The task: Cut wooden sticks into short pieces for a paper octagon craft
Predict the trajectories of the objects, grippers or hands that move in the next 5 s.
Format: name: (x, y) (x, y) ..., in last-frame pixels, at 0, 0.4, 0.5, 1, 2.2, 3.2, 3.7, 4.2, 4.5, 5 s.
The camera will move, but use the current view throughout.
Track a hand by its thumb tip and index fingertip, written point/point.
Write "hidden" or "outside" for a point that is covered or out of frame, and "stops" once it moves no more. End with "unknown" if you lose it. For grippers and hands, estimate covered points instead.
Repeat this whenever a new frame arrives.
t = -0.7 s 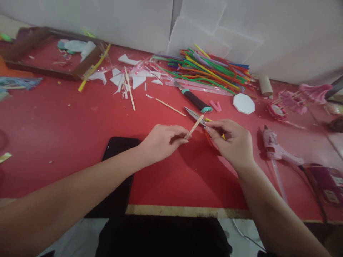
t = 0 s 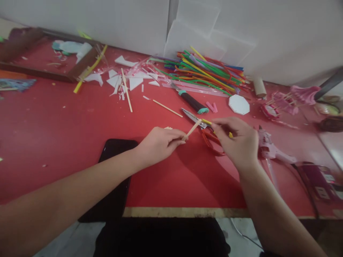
scissors with red and yellow handles: (204, 126) (205, 126) (205, 126) (210, 137) (225, 154) (227, 155) (226, 156) (228, 101) (224, 100) (232, 110)
long wooden stick: (192, 131) (175, 116) (179, 124) (182, 132) (183, 139) (184, 140) (183, 139) (223, 52) (224, 50) (230, 67)
short wooden stick: hidden (177, 133) (179, 140) (180, 147) (179, 154) (179, 155) (178, 154) (162, 144) stops
left hand: (184, 140)/(187, 142) (184, 133)/(185, 133) (185, 140)/(186, 140) (186, 149)/(188, 150) (186, 156)/(183, 160) (188, 157)/(183, 160) (187, 156)/(182, 160) (175, 127)/(176, 126) (172, 141)/(172, 138) (172, 131)/(171, 130)
right hand: (217, 126)/(212, 123) (222, 143)/(222, 139) (221, 142)/(223, 140) (217, 145)/(223, 144) (235, 167)/(243, 164) (237, 169)/(246, 166) (236, 172)/(246, 166) (229, 114)/(226, 127) (223, 113)/(216, 124) (229, 131)/(231, 135)

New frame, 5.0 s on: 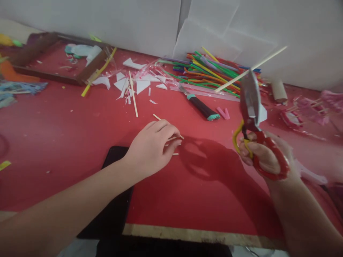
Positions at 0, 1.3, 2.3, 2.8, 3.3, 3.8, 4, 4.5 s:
scissors with red and yellow handles: (251, 121) (227, 131) (210, 145) (208, 154) (207, 154) stops
long wooden stick: (250, 70) (212, 84) (194, 115) (212, 146) (218, 147) (216, 140) (213, 139) (214, 143)
left hand: (179, 141)/(178, 139) (136, 159)/(137, 147) (177, 134)/(174, 135) (181, 149)/(189, 151) (189, 155)/(190, 156) (183, 150)/(188, 153) (182, 149)/(188, 152) (182, 151)/(189, 156)
right hand: (245, 144)/(246, 147) (220, 154)/(233, 148) (211, 156)/(218, 149) (217, 162)/(214, 158) (208, 162)/(209, 153) (208, 166)/(216, 160) (207, 164)/(214, 159) (206, 163)/(214, 160)

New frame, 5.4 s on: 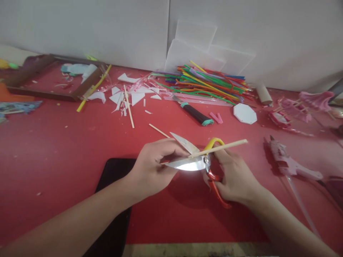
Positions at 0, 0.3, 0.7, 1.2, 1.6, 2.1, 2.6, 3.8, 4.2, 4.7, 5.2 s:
long wooden stick: (215, 149) (214, 150) (213, 147) (213, 140) (216, 144) (219, 156) (214, 141) (217, 143) (216, 149) (217, 149) (211, 139)
left hand: (183, 162)/(189, 164) (184, 162)/(188, 163) (184, 160)/(188, 164) (180, 158)/(187, 167) (181, 159)/(196, 163) (185, 165)/(191, 178) (182, 158)/(192, 156) (181, 158)/(192, 159) (187, 161)/(196, 168) (190, 163)/(192, 175) (182, 151)/(191, 156)
right hand: (208, 172)/(210, 163) (207, 172)/(208, 163) (207, 174)/(217, 170) (206, 170)/(214, 166) (208, 169)/(215, 165) (208, 175)/(208, 167) (209, 175)/(217, 171) (209, 174)/(218, 172) (208, 173)/(216, 170) (210, 177)/(219, 173) (205, 174)/(211, 169)

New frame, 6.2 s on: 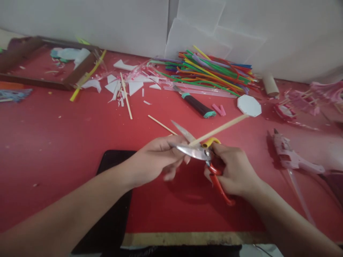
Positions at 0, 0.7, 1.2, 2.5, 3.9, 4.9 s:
scissors with red and yellow handles: (207, 154) (207, 152) (212, 158) (213, 131) (210, 133) (210, 133)
long wooden stick: (215, 132) (217, 134) (222, 141) (194, 118) (207, 164) (197, 160)
left hand: (189, 150)/(192, 158) (179, 145)/(189, 147) (191, 159)/(194, 159) (177, 134)/(176, 137) (175, 161)/(183, 162) (177, 160)/(182, 167)
right hand: (209, 167)/(219, 166) (210, 164)/(222, 163) (214, 169)/(224, 166) (220, 147)/(220, 139) (202, 160)/(197, 161) (205, 163)/(199, 169)

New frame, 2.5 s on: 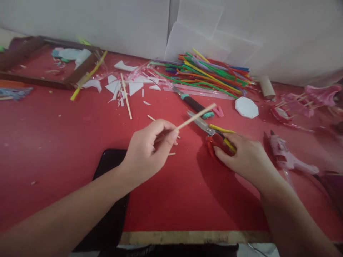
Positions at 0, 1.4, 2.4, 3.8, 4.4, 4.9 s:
long wooden stick: (193, 119) (205, 164) (195, 160) (201, 147) (191, 148) (194, 153)
left hand: (176, 134)/(175, 136) (174, 161)/(182, 161) (176, 159)/(181, 166) (187, 153)/(189, 150) (191, 156)/(187, 150) (194, 155)/(187, 154)
right hand: (218, 147)/(218, 139) (200, 159)/(196, 160) (203, 163)/(197, 168) (192, 155)/(193, 154) (192, 157)/(188, 155) (194, 156)/(187, 158)

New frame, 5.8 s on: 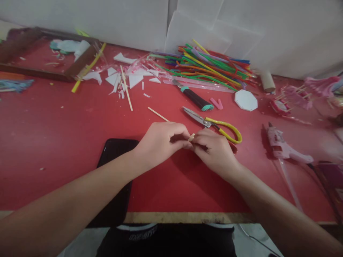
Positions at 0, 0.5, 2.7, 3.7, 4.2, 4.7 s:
scissors with red and yellow handles: (207, 124) (207, 124) hidden (236, 161) (235, 162) hidden
long wooden stick: (192, 138) (191, 142) (185, 138) (188, 158) stops
short wooden stick: (189, 140) (188, 143) (187, 143) (189, 163) stops
left hand: (192, 144)/(188, 143) (193, 146)/(188, 146) (192, 146)/(193, 146) (195, 168)/(196, 168) stops

